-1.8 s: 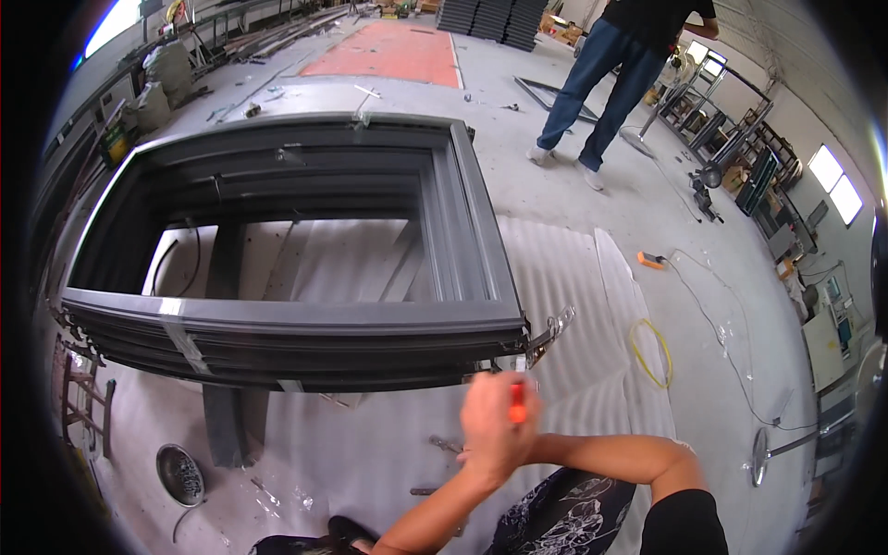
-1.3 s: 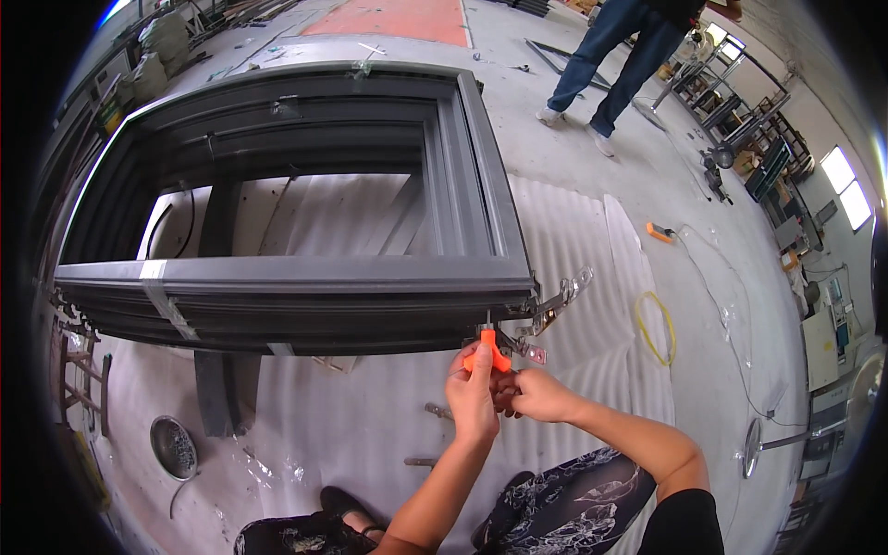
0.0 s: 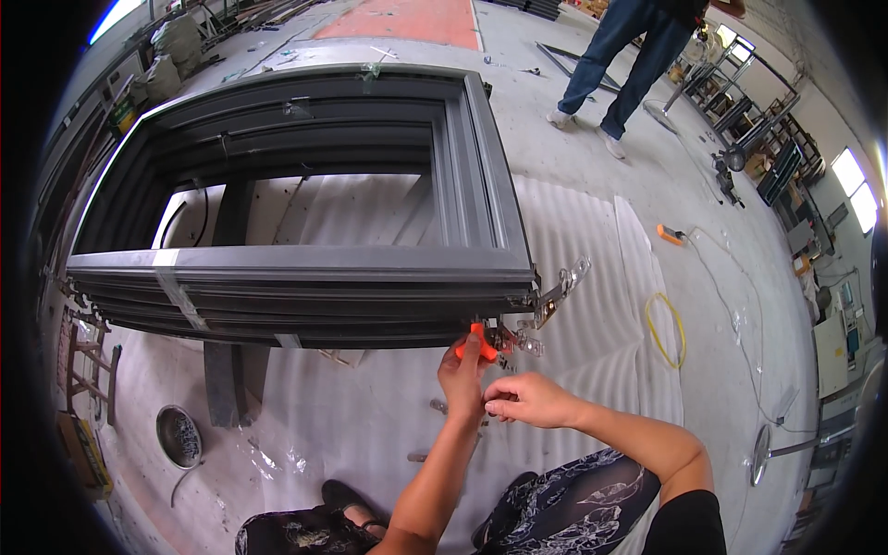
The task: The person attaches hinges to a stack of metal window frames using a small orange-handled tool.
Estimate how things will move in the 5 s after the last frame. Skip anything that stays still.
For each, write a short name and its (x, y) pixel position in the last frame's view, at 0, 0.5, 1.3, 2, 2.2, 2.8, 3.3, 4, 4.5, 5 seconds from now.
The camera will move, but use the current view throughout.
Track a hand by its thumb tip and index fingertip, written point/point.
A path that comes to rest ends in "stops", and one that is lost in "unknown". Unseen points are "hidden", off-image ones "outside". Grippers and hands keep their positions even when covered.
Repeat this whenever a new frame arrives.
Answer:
orange Y-shaped hex key: (477, 344) (476, 344) (477, 341) (470, 337) (469, 337) (483, 334) (486, 339) (491, 348) (509, 339) (559, 336)
left hand: (472, 336)/(479, 333) (471, 335)/(481, 340) (481, 326)/(489, 340) (488, 328)/(485, 338) (487, 331)/(483, 339) (495, 324)/(476, 339) (496, 320)/(483, 331) (500, 337)/(482, 346) (503, 340)/(493, 308) (533, 378)/(538, 314)
right hand: (489, 408)/(488, 405) (495, 362)/(498, 382) (503, 350)/(495, 366) (493, 347)/(488, 361) (492, 351)/(486, 364) (496, 373)/(496, 375) (482, 363)/(484, 373) (486, 388)/(479, 385) (520, 391)/(519, 335) (579, 348)/(565, 316)

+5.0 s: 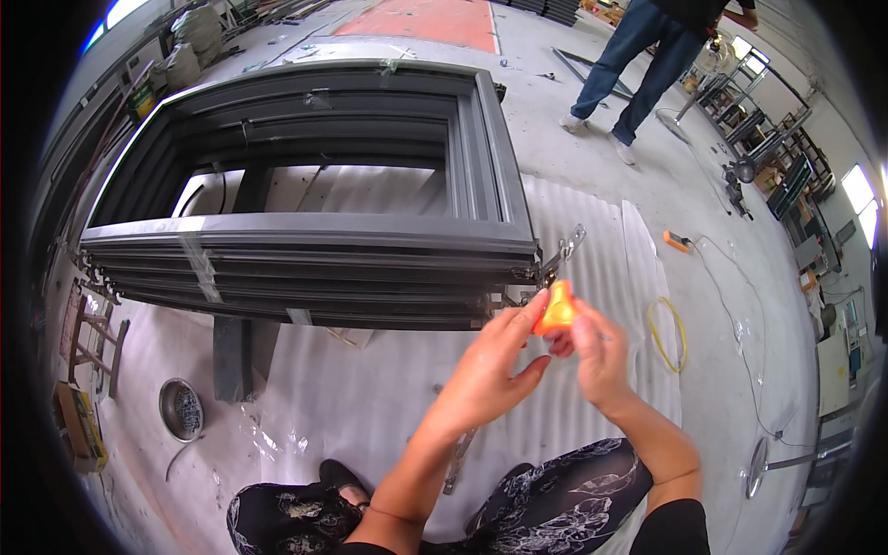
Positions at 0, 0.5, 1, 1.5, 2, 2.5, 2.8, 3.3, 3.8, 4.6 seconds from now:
orange Y-shaped hex key: (556, 311) (582, 314) (518, 335) (525, 340) (479, 344) (477, 336) (476, 333) (467, 334) (463, 335) (474, 336)
left hand: (530, 350)/(536, 286) (522, 236)/(502, 218) (512, 276)/(489, 241) (488, 278)/(483, 240) (470, 272)/(463, 232) stops
right hand: (574, 321)/(563, 294) (596, 304)/(585, 281) (512, 356)/(521, 321) (517, 354)/(527, 328) (470, 345)/(472, 345) (466, 337)/(471, 338) (471, 336)/(476, 337) (467, 331)/(462, 338) (478, 328)/(458, 327) (485, 331)/(464, 332)

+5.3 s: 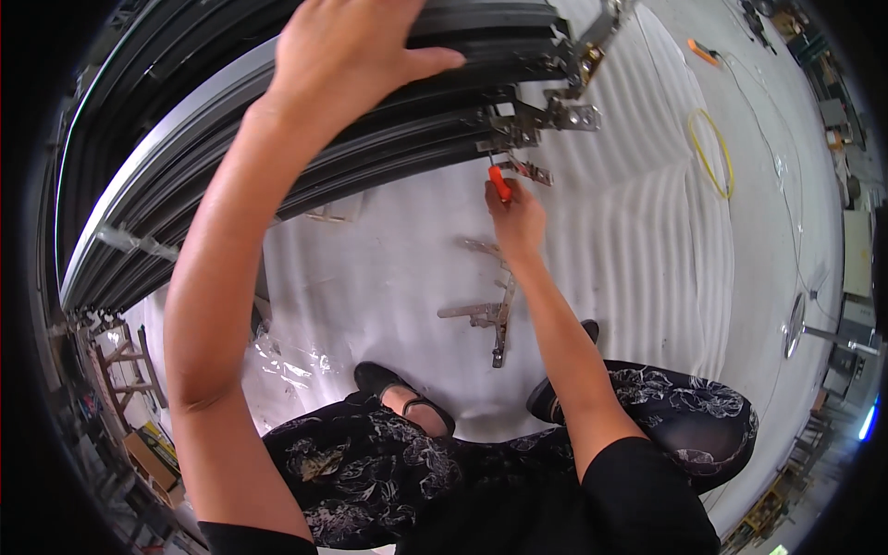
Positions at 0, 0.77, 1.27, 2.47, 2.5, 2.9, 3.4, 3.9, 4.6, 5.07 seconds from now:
orange Y-shaped hex key: (499, 183) (490, 175) (487, 176) (481, 185) (480, 183) (493, 193) (547, 225) stops
left hand: (456, 51)/outside (431, 61)/outside (430, 59)/outside (406, 60)/outside (404, 60)/outside (440, 58)/outside outside (495, 400)/(533, 389) (410, 172)/(420, 173) (408, 171)/(421, 171)
right hand: (494, 189)/(501, 193) (481, 181)/(489, 182) (473, 181)/(482, 183) (487, 169)/(461, 182) (485, 169)/(461, 182) (499, 177)/(476, 187) (576, 215)/(575, 214) (586, 285)/(587, 285) (508, 165)/(501, 143) (499, 164)/(491, 137)

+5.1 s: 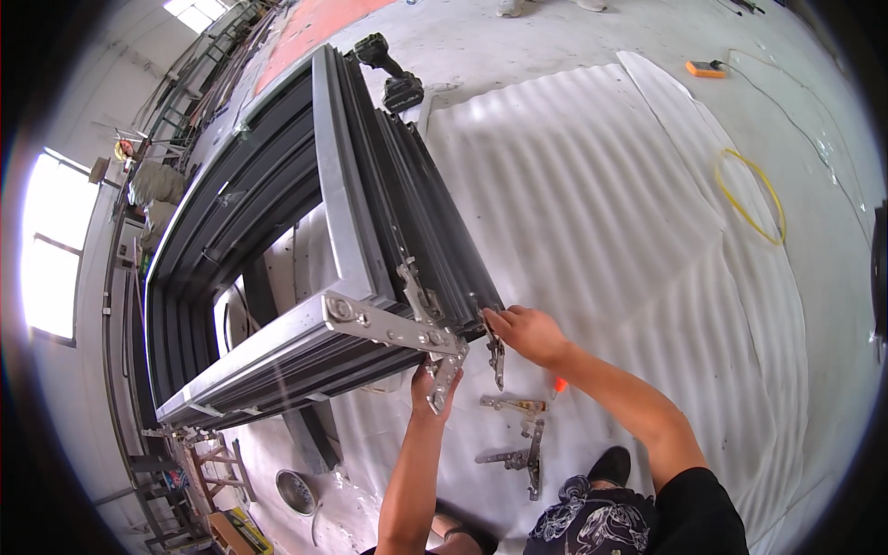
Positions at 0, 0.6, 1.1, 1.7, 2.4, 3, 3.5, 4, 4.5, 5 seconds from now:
silver metal window hinge: (513, 404) (513, 404) (518, 404) (557, 388) (509, 407) (510, 375) (512, 378) (487, 336) hidden hidden
left hand: (428, 351)/(442, 348) (444, 359)/(454, 358) (481, 388)/(482, 392) (530, 392)/(535, 390) (530, 399)/(523, 393) (528, 379)/(520, 367) (527, 382)/(518, 370) (506, 388)/(498, 376) (506, 375)/(502, 372) (489, 351)/(499, 342)
right hand: (504, 333)/(490, 310) (556, 398)/(545, 389) (545, 435)/(538, 428) (571, 380)/(561, 369) (532, 400)/(531, 368) (519, 381)/(519, 355) (517, 384)/(517, 356) (503, 343)/(501, 323) (495, 347)/(489, 328) (514, 363)/(504, 342)

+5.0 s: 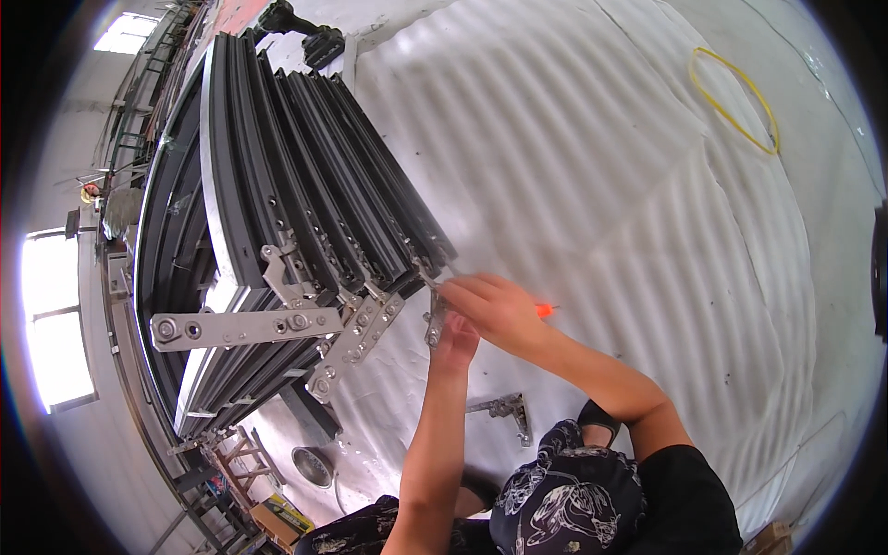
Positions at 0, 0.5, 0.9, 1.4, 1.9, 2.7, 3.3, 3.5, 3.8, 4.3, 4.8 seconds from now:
orange Y-shaped hex key: (544, 311) (544, 311) (544, 311) (527, 298) (510, 317) (454, 288) (449, 283) (441, 283) (439, 284) (444, 289) (471, 305)
left hand: (446, 297)/(456, 284) (433, 287)/(441, 271) (437, 306)/(450, 294) (473, 339)/(485, 334) (489, 327)/(497, 323) (434, 300)/(441, 289) (443, 303)/(443, 290) (439, 301)/(440, 290) (434, 297)/(438, 290) (450, 291)/(451, 298) (471, 315)/(462, 327)
right hand: (464, 311)/(445, 291) (425, 265)/(420, 249) (528, 331)/(519, 317) (533, 322)/(525, 305) (509, 332)/(512, 317) (457, 295)/(463, 297) (454, 308)/(458, 302) (442, 305)/(453, 303) (435, 293)/(447, 297) (456, 278)/(438, 294) (477, 288)/(476, 311)

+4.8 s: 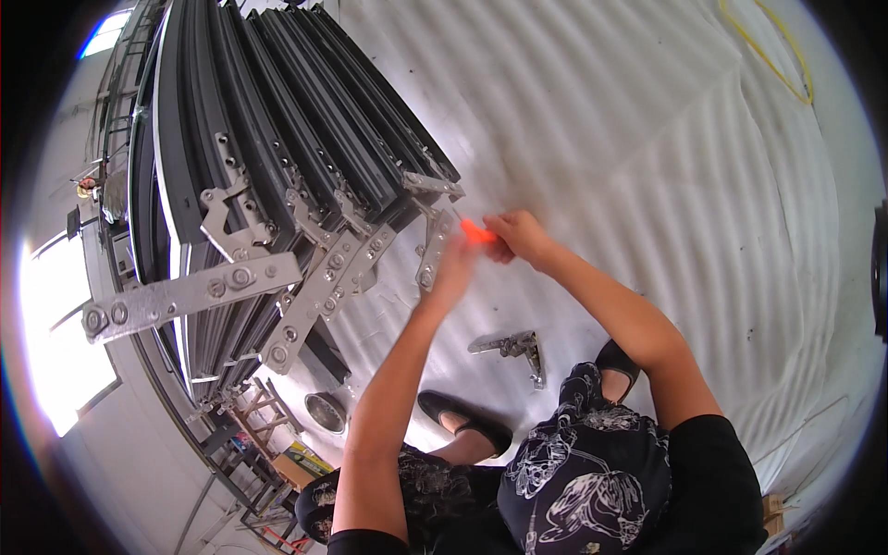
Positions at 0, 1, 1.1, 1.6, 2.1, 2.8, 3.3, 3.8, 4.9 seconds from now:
orange Y-shaped hex key: (477, 234) (544, 261) (540, 263) (544, 263) (544, 263) (544, 263) (544, 263) hidden hidden
silver metal window hinge: (518, 345) (456, 346) (438, 348) (430, 340) (390, 370) (252, 439) (284, 410) (261, 378) (250, 374)
left hand: (477, 246)/(469, 259) (451, 349)/(446, 350) (428, 350)/(425, 355) (387, 338)/(413, 348) (347, 403)/(366, 398) (280, 441)/(257, 428) (291, 411)/(288, 406) (271, 379)/(267, 377) (256, 371)/(257, 377)
right hand: (483, 216)/(483, 241) (549, 274)/(551, 257) (545, 282)/(539, 258) (465, 358)/(449, 339) (413, 374)/(413, 368) (248, 445)/(254, 441) (187, 393)/(179, 392) (166, 357)/(170, 340) (168, 365)/(172, 349)

